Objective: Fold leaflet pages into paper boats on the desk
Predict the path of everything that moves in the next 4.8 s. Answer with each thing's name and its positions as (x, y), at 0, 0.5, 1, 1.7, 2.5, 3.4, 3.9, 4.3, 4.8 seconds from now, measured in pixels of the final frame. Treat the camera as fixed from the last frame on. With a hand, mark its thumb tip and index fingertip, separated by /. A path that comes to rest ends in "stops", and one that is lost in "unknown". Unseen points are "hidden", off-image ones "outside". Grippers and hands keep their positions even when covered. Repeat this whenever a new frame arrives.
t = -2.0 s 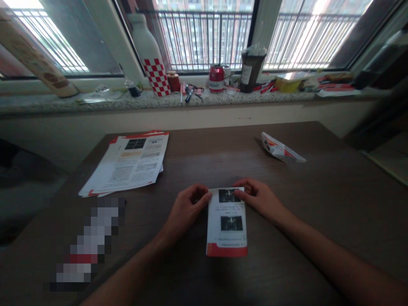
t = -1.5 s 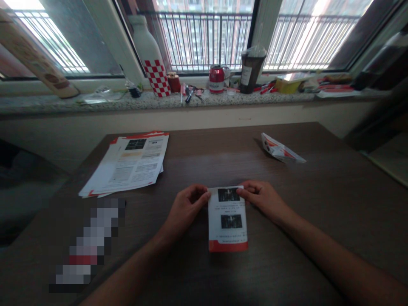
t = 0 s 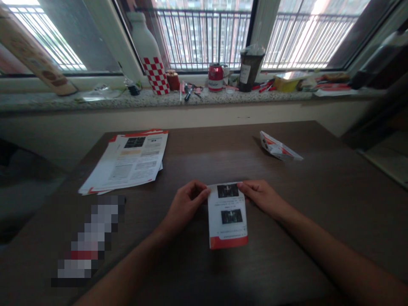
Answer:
folded white and red leaflet page: (228, 215) (225, 211) (223, 207) (226, 202) (221, 192) (219, 188) (217, 186) (214, 182) (212, 184)
left hand: (211, 190)/(208, 194) (208, 187)/(204, 191) (205, 185)/(203, 189) (209, 188)/(208, 188) (206, 186)/(205, 190) (204, 184)/(203, 188) (203, 183)/(201, 187) (201, 182)/(197, 183) (204, 183)/(203, 182)
right hand: (236, 184)/(237, 199) (235, 188)/(234, 201) (234, 192)/(231, 204) (235, 189)/(235, 202) (236, 193)/(231, 200) (235, 194)/(232, 200) (234, 195)/(231, 201) (235, 193)/(231, 195) (231, 208)/(222, 189)

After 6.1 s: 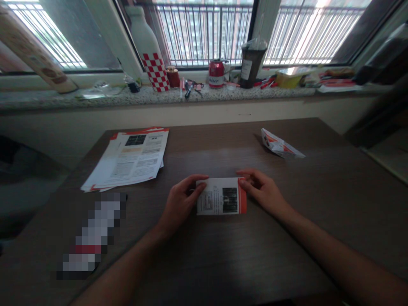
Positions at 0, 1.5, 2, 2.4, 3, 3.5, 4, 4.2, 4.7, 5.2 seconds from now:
left hand: (205, 184)/(208, 179) (216, 197)/(219, 187) (215, 200)/(220, 181) (221, 205)/(218, 181) (214, 205)/(216, 185) (213, 206)/(215, 185) (217, 205)/(216, 188) (221, 215)/(228, 198) (228, 226)/(237, 207) (228, 226)/(238, 207)
right hand: (240, 182)/(237, 176) (239, 179)/(238, 182) (239, 178)/(236, 181) (222, 203)/(219, 178) (222, 205)/(220, 178) (233, 203)/(230, 176) (238, 186)/(235, 172) (239, 184)/(233, 176) (239, 188)/(239, 186) (238, 173)/(238, 175)

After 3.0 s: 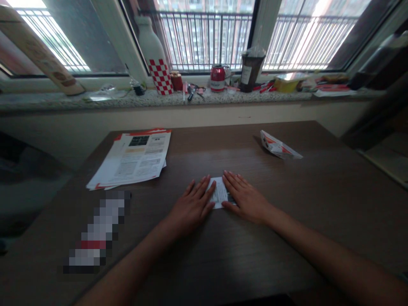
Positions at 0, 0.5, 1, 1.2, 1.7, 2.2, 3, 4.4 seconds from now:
left hand: (215, 204)/(217, 184) (214, 205)/(216, 185) (218, 204)/(217, 187) (222, 214)/(228, 197) (229, 224)/(237, 206) (229, 224)/(239, 206) (229, 226)/(240, 210) (212, 209)/(222, 202)
right hand: (222, 204)/(221, 178) (233, 202)/(231, 176) (238, 186)/(235, 172) (239, 183)/(234, 176) (239, 188)/(239, 186) (238, 173)/(239, 175) (240, 178)/(238, 177) (237, 189)/(231, 177)

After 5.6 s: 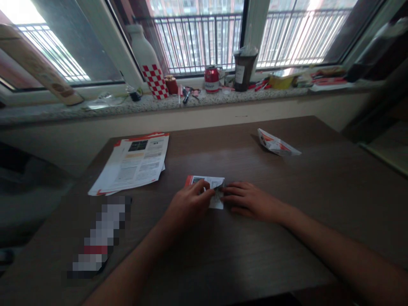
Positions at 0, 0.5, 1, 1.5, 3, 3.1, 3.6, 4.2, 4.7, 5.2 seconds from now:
folded white and red leaflet page: (205, 191) (205, 190) (206, 186) (214, 183) (222, 185) stops
left hand: (206, 198)/(214, 195) (201, 187)/(207, 177) (212, 197)/(216, 181) (203, 197)/(219, 186) (221, 219)/(229, 207) (221, 219)/(229, 208) (223, 219)/(229, 207) (225, 219)/(232, 201) stops
right hand: (232, 212)/(220, 201) (232, 215)/(221, 206) (230, 220)/(217, 212) (242, 200)/(231, 189) (239, 183)/(236, 179) (237, 182)/(235, 177) (231, 180)/(229, 177) (230, 179)/(228, 176) (229, 180)/(227, 176) (235, 197)/(225, 188)

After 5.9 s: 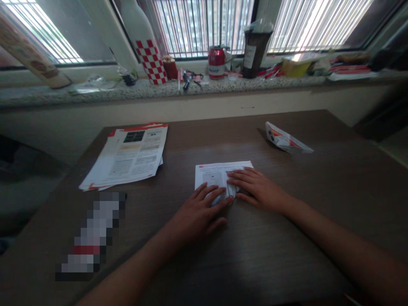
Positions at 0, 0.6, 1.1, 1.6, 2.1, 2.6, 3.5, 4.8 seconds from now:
left hand: (224, 221)/(233, 199) (226, 219)/(233, 198) (227, 216)/(235, 195) (210, 208)/(215, 185) (204, 188)/(201, 174) (206, 191)/(212, 181) (220, 217)/(230, 202) (223, 218)/(229, 200)

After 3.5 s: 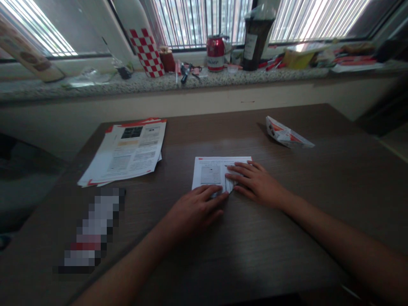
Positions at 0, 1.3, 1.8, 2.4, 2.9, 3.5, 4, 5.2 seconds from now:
left hand: (220, 212)/(230, 197) (222, 213)/(229, 196) (214, 208)/(225, 192) (200, 182)/(201, 169) (208, 189)/(215, 173) (208, 188)/(216, 174) (199, 179)/(203, 171) (216, 191)/(219, 176)

